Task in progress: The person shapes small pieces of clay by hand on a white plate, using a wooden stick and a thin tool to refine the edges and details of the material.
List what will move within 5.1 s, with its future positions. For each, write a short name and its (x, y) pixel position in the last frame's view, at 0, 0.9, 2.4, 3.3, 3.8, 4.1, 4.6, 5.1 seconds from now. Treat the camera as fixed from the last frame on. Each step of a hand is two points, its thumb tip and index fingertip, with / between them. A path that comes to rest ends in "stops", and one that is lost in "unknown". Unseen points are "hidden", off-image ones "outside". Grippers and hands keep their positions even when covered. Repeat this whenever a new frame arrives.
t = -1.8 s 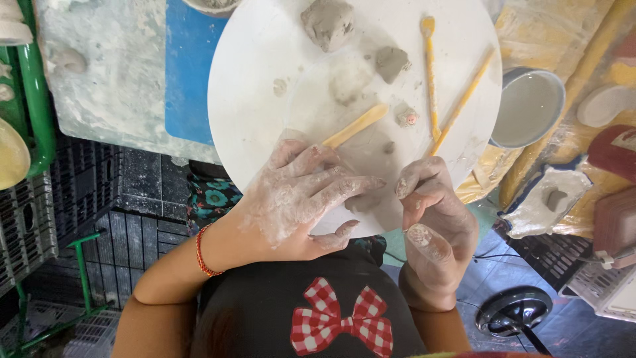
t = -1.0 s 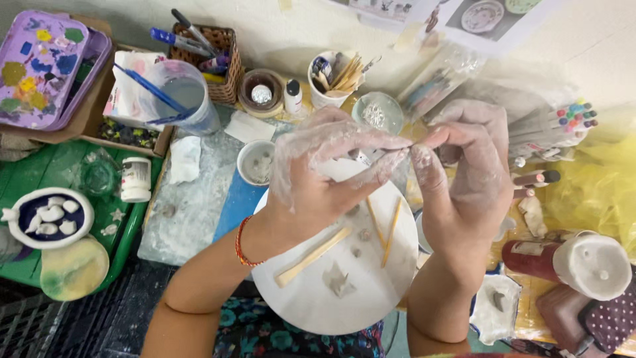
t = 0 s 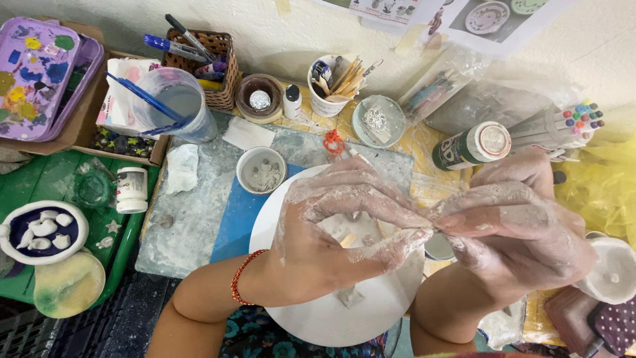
tiny grey clay bit: (433, 225) (424, 239) (383, 223) (390, 240) (359, 294) (367, 305) (369, 305) (367, 318)
left hand: (411, 247)/(417, 227) (391, 251)/(403, 229) (367, 239)/(365, 221) (345, 249)/(340, 203) (349, 324)/(339, 273) (352, 318)/(345, 279) (353, 314)/(352, 275) (348, 323)/(350, 287)
right hand: (443, 234)/(462, 211) (476, 192)/(479, 199) (391, 235)/(409, 206) (398, 247)/(405, 225) (370, 303)/(368, 284) (372, 313)/(374, 299) (372, 312)/(377, 300) (371, 323)/(376, 311)

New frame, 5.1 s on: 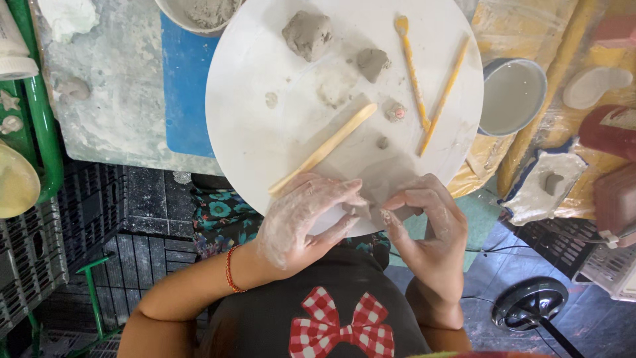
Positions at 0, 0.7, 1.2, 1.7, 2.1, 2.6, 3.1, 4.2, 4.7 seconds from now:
thin yellow sculpting tool: (444, 95) (444, 95) (444, 95) (444, 95) (444, 95) (444, 95) (496, 54) hidden (375, 96)
small pointed grey clay figure: (360, 207) (357, 206) (356, 202) (359, 203) (357, 203) (336, 215) (274, 237) (264, 184) (294, 155)
tiny grey clay bit: (379, 209) (374, 208) (374, 204) (375, 204) (375, 205) (356, 206) (309, 199) hidden hidden
left hand: (352, 218)/(359, 181) (354, 219)/(351, 166) (354, 218)/(354, 163) (356, 219)/(356, 166) (358, 217)/(355, 167) (339, 219)/(316, 165) (290, 219)/(215, 129) (288, 177)/(241, 101) (311, 157)/(292, 107)
right hand: (383, 214)/(393, 202) (378, 216)/(392, 204) (379, 220)/(389, 204) (382, 214)/(389, 202) (381, 214)/(398, 204) (452, 159)/(470, 149) (473, 51)/(522, 40) (378, 145)/(390, 129) (360, 100)/(372, 75)

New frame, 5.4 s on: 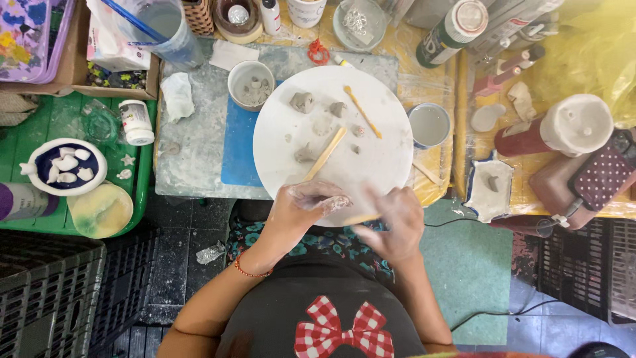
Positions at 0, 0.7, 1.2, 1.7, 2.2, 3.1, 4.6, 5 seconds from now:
thin yellow sculpting tool: (366, 219) (445, 159) (411, 260) (406, 261) (400, 266) (408, 279) (386, 277) (385, 276)
left hand: (339, 204)/(345, 199) (347, 219)/(346, 202) (361, 274)/(364, 251) (367, 277)/(368, 257) (357, 287)/(360, 263) (360, 305)/(362, 282) (358, 285)/(365, 270) (358, 283)/(357, 267)
right hand: (352, 223)/(370, 188) (445, 163)/(450, 163) (421, 271)/(430, 263) (415, 268)/(430, 261) (415, 266)/(423, 260) (415, 281)/(420, 273) (402, 285)/(407, 268) (398, 284)/(405, 268)

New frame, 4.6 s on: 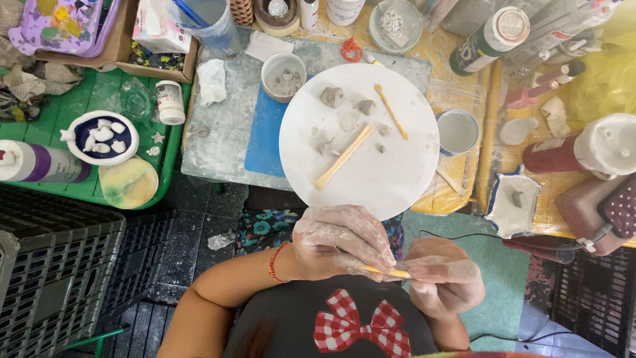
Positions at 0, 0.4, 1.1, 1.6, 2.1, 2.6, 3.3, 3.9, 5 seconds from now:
thin yellow sculpting tool: (400, 273) (400, 272) (402, 276) (407, 283) (403, 278) (403, 276) (420, 297) (410, 293) (408, 294)
left hand: (374, 276)/(383, 261) (374, 273)/(375, 257) (355, 286)/(364, 261) (352, 298)/(354, 279) (346, 302)/(349, 276) (343, 290)/(354, 280) (349, 286)/(355, 264) (349, 303)/(353, 278) (351, 286)/(356, 266)
right hand: (417, 283)/(423, 267) (415, 280)/(422, 266) (420, 280)/(428, 265) (431, 288)/(430, 267) (428, 273)/(419, 264) (417, 270)/(414, 264) (448, 311)/(442, 290) (435, 303)/(434, 285) (425, 311)/(431, 294)

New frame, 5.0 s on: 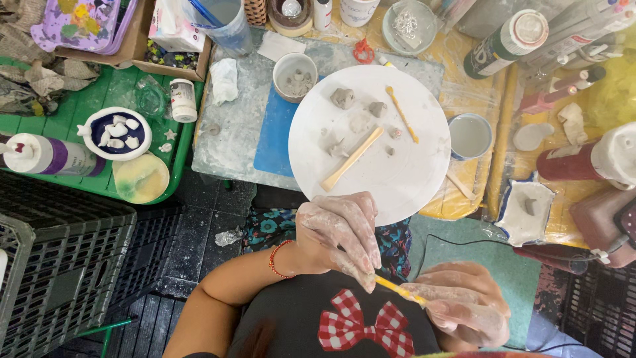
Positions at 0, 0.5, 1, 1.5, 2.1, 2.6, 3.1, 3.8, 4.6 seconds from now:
thin yellow sculpting tool: (413, 297) (413, 300) (414, 299) (419, 298) (418, 286) (429, 299) (422, 301) (419, 290) (421, 292)
left hand: (356, 288)/(362, 268) (364, 289)/(365, 267) (365, 289)/(366, 266) (354, 296)/(362, 273) (352, 293)/(365, 277) (360, 304)/(363, 278) (361, 303)/(366, 283) (363, 297)/(368, 276) (371, 302)/(373, 276)
right hand: (430, 316)/(437, 299) (416, 315)/(431, 306) (422, 317)/(437, 307) (435, 312)/(439, 296) (440, 288)/(432, 278) (448, 307)/(449, 292) (440, 303)/(440, 288) (437, 302)/(438, 280) (432, 296)/(429, 282)

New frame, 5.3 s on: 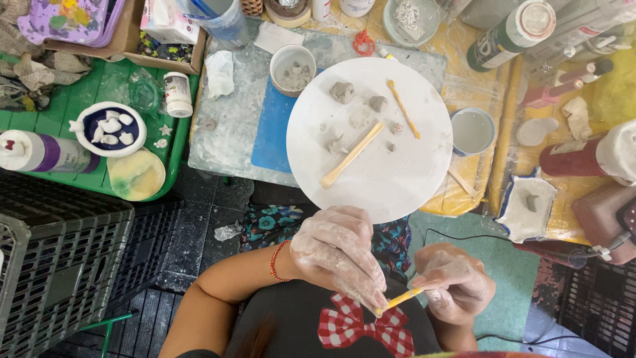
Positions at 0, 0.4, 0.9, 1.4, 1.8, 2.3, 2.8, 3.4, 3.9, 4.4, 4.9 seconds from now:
thin yellow sculpting tool: (411, 293) (418, 294) (423, 292) (415, 287) (416, 288) (417, 287) (415, 288) (423, 289) (420, 285) (495, 178) (488, 158)
tiny grey clay bit: (379, 313) (379, 303) (373, 297) (368, 292) (374, 301) (375, 302) (369, 300) (376, 293) (382, 287) hidden hidden
left hand: (367, 309)/(374, 287) (373, 294)/(377, 298) (375, 291)/(367, 283) (374, 298)/(369, 277) (371, 309)/(365, 283) (374, 312)/(364, 278) (372, 310)/(371, 275) (370, 290)/(373, 272) (373, 285)/(376, 273) (367, 295)/(372, 270) (369, 270)/(369, 252)
right hand: (428, 289)/(426, 280) (426, 288)/(433, 284) (444, 290)/(449, 283) (431, 285)/(438, 279) (433, 286)/(435, 280) (432, 285)/(436, 280) (431, 287)/(435, 279) (438, 291)/(441, 280) (428, 284)/(440, 277) (495, 191)/(499, 187) (486, 169)/(489, 159)

